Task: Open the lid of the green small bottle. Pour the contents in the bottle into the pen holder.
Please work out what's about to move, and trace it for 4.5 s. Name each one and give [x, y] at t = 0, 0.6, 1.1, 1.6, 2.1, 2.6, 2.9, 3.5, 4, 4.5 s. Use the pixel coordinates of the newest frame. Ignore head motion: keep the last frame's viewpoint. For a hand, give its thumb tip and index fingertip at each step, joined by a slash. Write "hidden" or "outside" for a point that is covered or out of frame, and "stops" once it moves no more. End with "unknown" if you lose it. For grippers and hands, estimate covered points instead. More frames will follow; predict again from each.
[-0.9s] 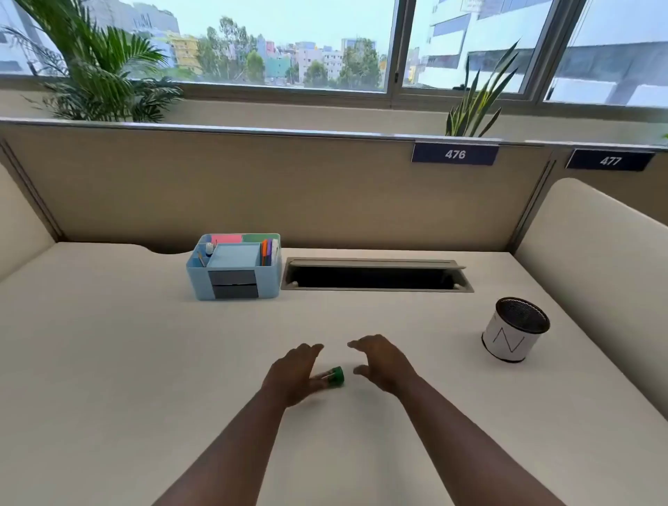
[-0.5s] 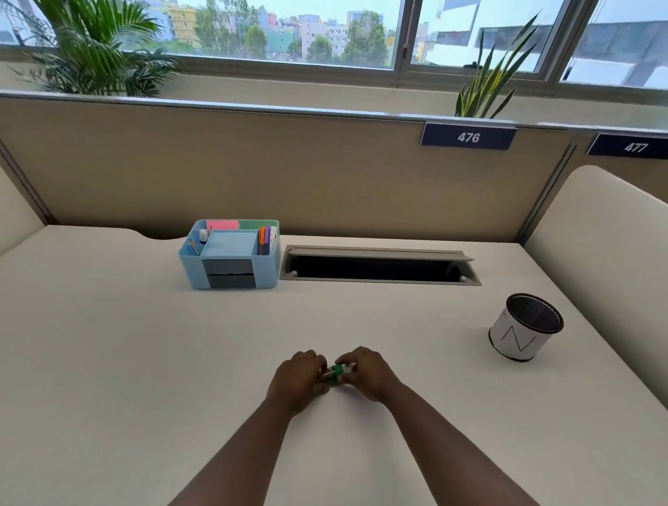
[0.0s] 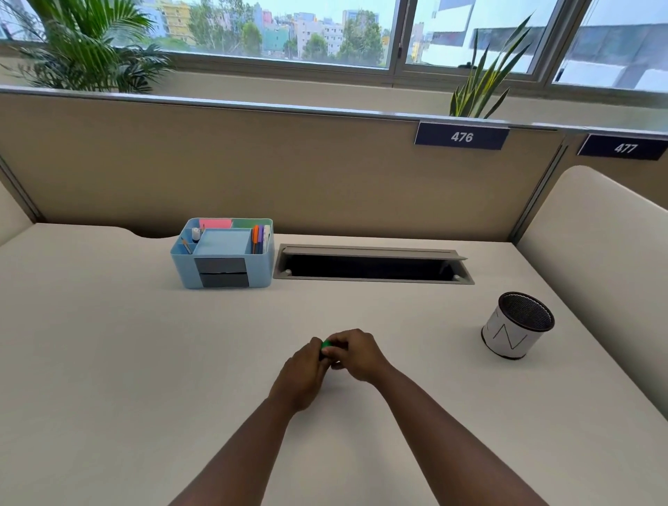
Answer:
small clear bottle: [318, 361] [315, 345] [310, 344] [335, 341] [419, 312] [535, 307] [553, 318] [570, 314] [481, 276] [355, 275]
green bottle cap: [327, 345] [344, 345] [356, 364] [359, 370] stops
left hand: [328, 353]/[323, 360] [320, 351]/[318, 351] [317, 348]/[316, 342] [342, 334]/[338, 320] [423, 312]/[410, 296] [486, 348]/[491, 305] [491, 350]/[515, 313] [499, 351]/[519, 310] [476, 295]/[462, 284] [362, 274]/[360, 267]
right hand: [324, 349]/[322, 353] [342, 354]/[340, 339] [354, 376]/[350, 356] [364, 351]/[368, 339] [430, 323]/[421, 318] [542, 315]/[546, 311] [557, 321]/[563, 311] [562, 316]/[572, 303] [496, 287]/[502, 285] [364, 345]/[362, 333]

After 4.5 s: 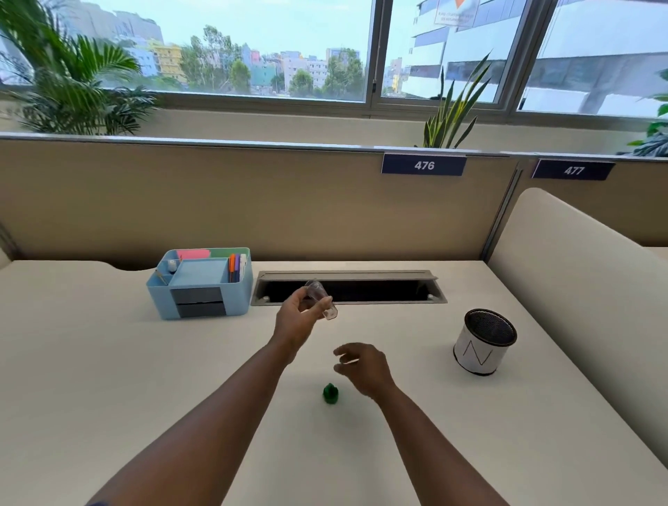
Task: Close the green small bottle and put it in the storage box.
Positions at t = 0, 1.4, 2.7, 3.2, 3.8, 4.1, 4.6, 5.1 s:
small clear bottle: [322, 299] [301, 320] [296, 346] [280, 322] [219, 296] [198, 273] [165, 266] hidden
green bottle cap: [331, 393] [305, 303] [310, 328] [298, 309] [235, 286] [212, 265] [176, 258] [162, 277]
left hand: [329, 298]/[326, 292] [307, 320]/[317, 313] [304, 343]/[305, 334] [215, 314]/[222, 311] [139, 315]/[138, 289] [140, 310]/[145, 277] [146, 306]/[151, 277] [147, 308]/[151, 276]
right hand: [335, 368]/[334, 356] [311, 300]/[313, 297] [312, 332]/[308, 321] [295, 313]/[294, 300] [231, 292]/[234, 277] [204, 270]/[209, 256] [171, 265]/[172, 252] [176, 284]/[166, 267]

